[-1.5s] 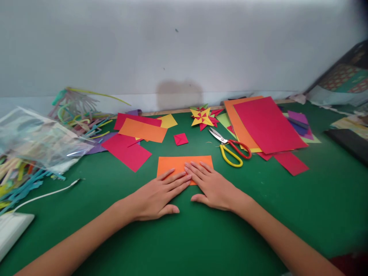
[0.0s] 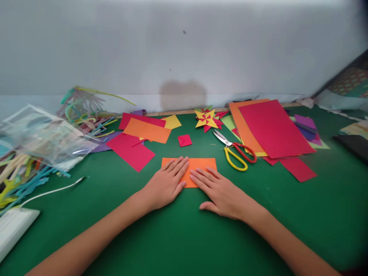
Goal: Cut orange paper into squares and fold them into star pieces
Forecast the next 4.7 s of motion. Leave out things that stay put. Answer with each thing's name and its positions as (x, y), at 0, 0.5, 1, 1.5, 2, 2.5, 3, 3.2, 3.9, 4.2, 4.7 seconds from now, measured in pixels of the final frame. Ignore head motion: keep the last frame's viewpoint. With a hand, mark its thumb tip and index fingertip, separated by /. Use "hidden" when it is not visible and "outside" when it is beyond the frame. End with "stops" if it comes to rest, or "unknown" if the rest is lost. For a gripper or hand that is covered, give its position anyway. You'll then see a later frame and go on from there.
folded orange paper: (189, 172) (189, 172) (189, 172) (189, 172) (188, 172) (187, 172) (187, 179) (188, 181) (198, 159) (201, 157) (202, 156)
right hand: (197, 208)/(188, 177) (211, 227)/(199, 189) (229, 204)/(219, 182) unknown

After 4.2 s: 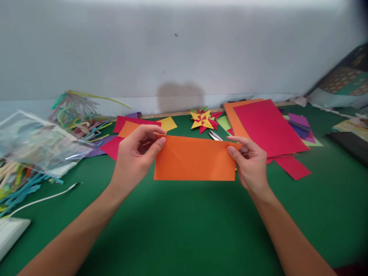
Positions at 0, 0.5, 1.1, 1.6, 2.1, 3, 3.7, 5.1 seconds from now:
folded orange paper: (195, 159) (195, 159) (191, 157) (192, 157) (184, 160) (193, 160) (197, 169) (193, 177)
left hand: (165, 139)/(165, 135) (163, 141)/(163, 137) (160, 140)/(161, 136) (158, 139)/(158, 133) (158, 141)/(158, 138) (197, 168)/(197, 162) (181, 153)/(179, 161) (172, 144)/(175, 154)
right hand: (228, 147)/(228, 137) (231, 147)/(232, 135) (230, 148)/(230, 140) (232, 147)/(231, 139) (220, 155)/(217, 141) (202, 160)/(200, 164) (202, 162)/(198, 161) (196, 168)/(192, 168)

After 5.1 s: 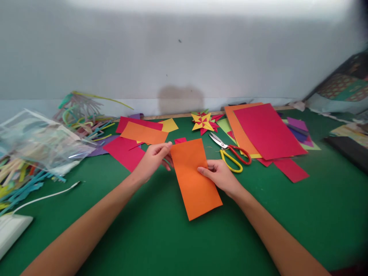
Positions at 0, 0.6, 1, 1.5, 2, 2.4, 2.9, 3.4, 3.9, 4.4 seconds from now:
folded orange paper: (194, 177) (201, 192) (200, 191) (200, 191) (199, 192) (200, 193) (199, 193) (199, 193) (199, 192) (199, 183)
left hand: (175, 145)/(177, 155) (190, 162)/(187, 168) (189, 160)/(186, 167) (189, 161)/(185, 168) (189, 161)/(186, 168) (190, 162)/(186, 170) (190, 162)/(186, 169) (189, 162)/(186, 169) (187, 157)/(185, 169) (192, 165)/(192, 171)
right hand: (197, 168)/(193, 169) (210, 157)/(209, 163) (210, 159)/(207, 162) (208, 159)/(207, 168) (208, 159)/(206, 168) (212, 157)/(209, 164) (211, 157)/(208, 164) (210, 158)/(208, 164) (210, 157)/(208, 163) (209, 157)/(206, 158)

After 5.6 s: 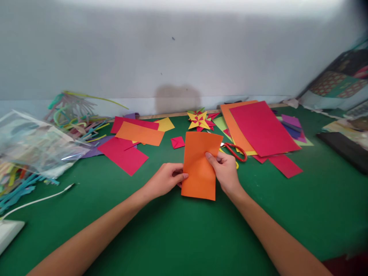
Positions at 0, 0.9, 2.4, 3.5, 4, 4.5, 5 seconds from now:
folded orange paper: (201, 166) (209, 156) (188, 163) (191, 164) (183, 150) (189, 150) (182, 141)
left hand: (191, 174)/(189, 179) (189, 171)/(188, 175) (179, 159)/(182, 163) (180, 155)/(179, 146) (169, 147)/(171, 142) (174, 155)/(168, 160) (168, 150)/(165, 156)
right hand: (207, 153)/(203, 155) (217, 147)/(214, 147) (200, 163)/(200, 168) (203, 158)/(202, 160) (205, 157)/(204, 155) (218, 146)/(218, 145) (225, 152)/(226, 148)

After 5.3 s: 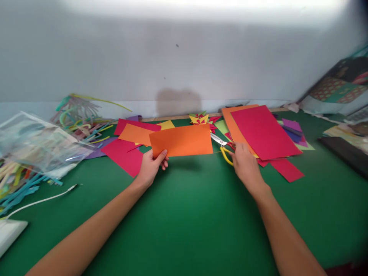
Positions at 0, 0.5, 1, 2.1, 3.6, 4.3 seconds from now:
folded orange paper: (182, 141) (186, 145) (193, 148) (171, 121) (178, 122) (176, 121)
scissors with red and yellow handles: (227, 146) (228, 143) (233, 142) (197, 180) (182, 174) (185, 172)
left hand: (169, 151)/(165, 156) (172, 154)/(168, 160) (175, 158)/(177, 146) (163, 143)/(161, 121) (154, 145)/(159, 119) (154, 146)/(156, 120)
right hand: (231, 151)/(231, 147) (219, 148)/(220, 151) (217, 153)/(222, 150) (198, 188)/(183, 186) (184, 181)/(170, 176) (183, 173)/(173, 177)

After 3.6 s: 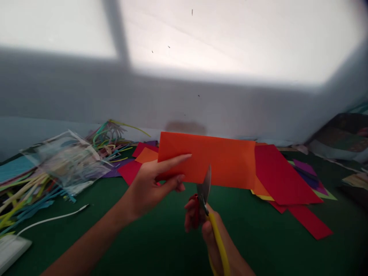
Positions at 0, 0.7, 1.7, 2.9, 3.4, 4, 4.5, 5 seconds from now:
right hand: (209, 218)/(188, 209) (208, 210)/(192, 212) (208, 213)/(192, 213) (208, 212)/(192, 213) (207, 214)/(194, 216) (207, 216)/(194, 217) (210, 217)/(190, 211) (213, 215)/(192, 212)

